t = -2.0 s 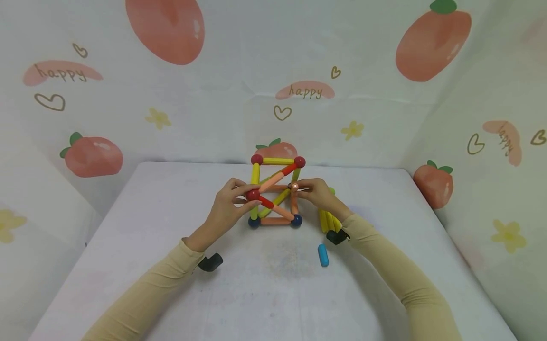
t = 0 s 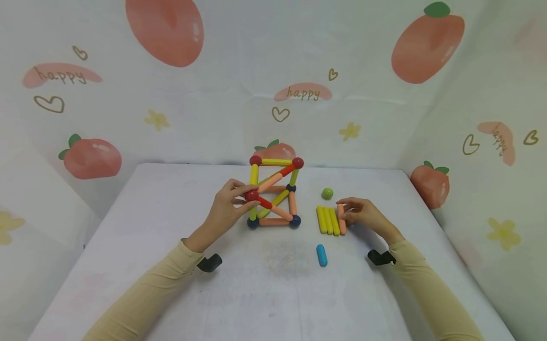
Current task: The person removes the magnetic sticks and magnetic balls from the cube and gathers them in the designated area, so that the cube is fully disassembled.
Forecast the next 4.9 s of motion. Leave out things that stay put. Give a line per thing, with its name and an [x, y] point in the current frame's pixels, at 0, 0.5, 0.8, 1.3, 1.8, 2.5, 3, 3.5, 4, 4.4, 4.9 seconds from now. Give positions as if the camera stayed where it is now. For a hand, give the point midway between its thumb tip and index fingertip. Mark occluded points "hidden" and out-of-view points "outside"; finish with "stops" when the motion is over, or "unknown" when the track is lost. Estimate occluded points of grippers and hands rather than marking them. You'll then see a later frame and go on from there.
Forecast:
long peach magnetic stick: [269, 182] [269, 182] [269, 182] [269, 182] [269, 182] [269, 182] [269, 182] [269, 181] [277, 182] [304, 188] [328, 203]
right hand: [338, 211] [335, 213] [335, 213] [336, 212] [309, 189] [267, 183] [267, 181] [267, 178] [274, 179] [302, 182] [326, 196]

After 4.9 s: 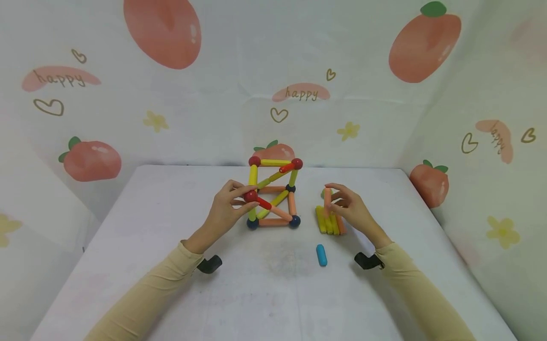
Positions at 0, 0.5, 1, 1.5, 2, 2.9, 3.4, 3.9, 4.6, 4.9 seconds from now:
long peach magnetic stick: [327, 203] [346, 212] [348, 218] [345, 221] [345, 221] [342, 216] stops
right hand: [325, 196] [345, 205] [345, 210] [341, 211] [341, 213] [338, 203] [293, 171] [281, 170] [282, 171] [287, 178]

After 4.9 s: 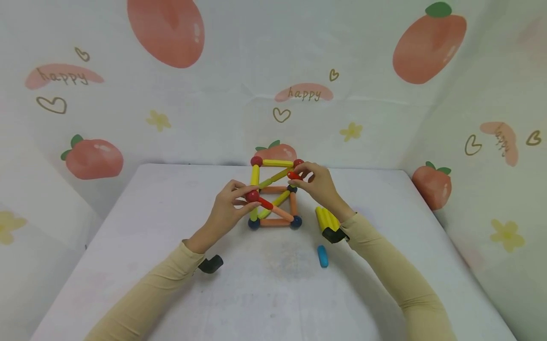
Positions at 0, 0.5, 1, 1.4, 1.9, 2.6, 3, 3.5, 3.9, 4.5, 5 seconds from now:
short red magnetic stick: [295, 175] [313, 204] [330, 243] [330, 255] stops
right hand: [289, 178] [304, 206] [320, 240] [323, 251] [321, 251] [321, 251] [319, 237] [274, 204] [260, 201] [258, 202] [260, 197]

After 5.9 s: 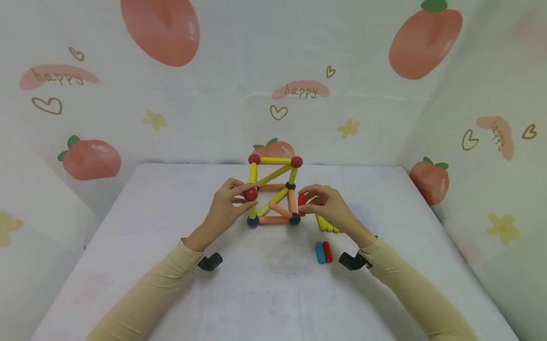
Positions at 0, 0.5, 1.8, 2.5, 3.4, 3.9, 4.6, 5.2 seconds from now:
short red magnetic stick: [302, 205] [331, 240] [334, 251] stops
right hand: [297, 203] [327, 239] [330, 248] [329, 249] [326, 235] [283, 210] [275, 209] [277, 206]

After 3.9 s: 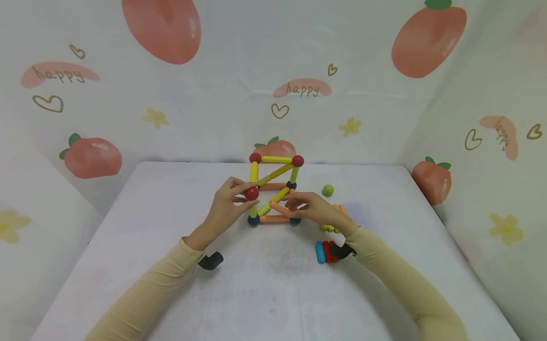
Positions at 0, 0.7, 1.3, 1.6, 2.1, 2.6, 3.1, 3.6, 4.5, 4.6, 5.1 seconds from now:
long peach magnetic stick: [281, 209] [281, 208] [284, 204] [285, 202] [298, 197] [339, 200] [352, 214] [352, 220] stops
right hand: [284, 209] [276, 208] [278, 205] [279, 202] [293, 195] [335, 192] [349, 207] [348, 213] stops

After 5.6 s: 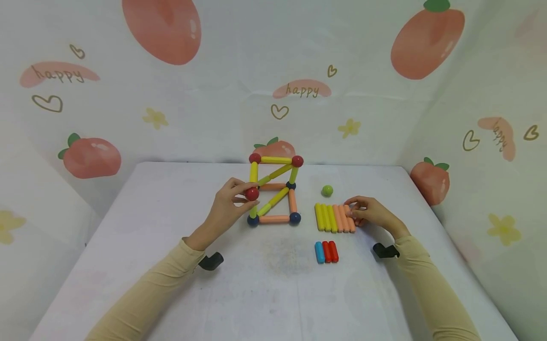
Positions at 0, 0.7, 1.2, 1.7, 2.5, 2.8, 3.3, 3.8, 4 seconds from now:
magnetic stick-and-ball cube frame: [273, 191] [273, 191] [273, 192] [268, 192] [261, 198] stops
left hand: [255, 196] [245, 183] [253, 155] [249, 156] [239, 194] [244, 198] stops
right hand: [345, 211] [310, 193] [250, 192] [249, 197] [278, 195] stops

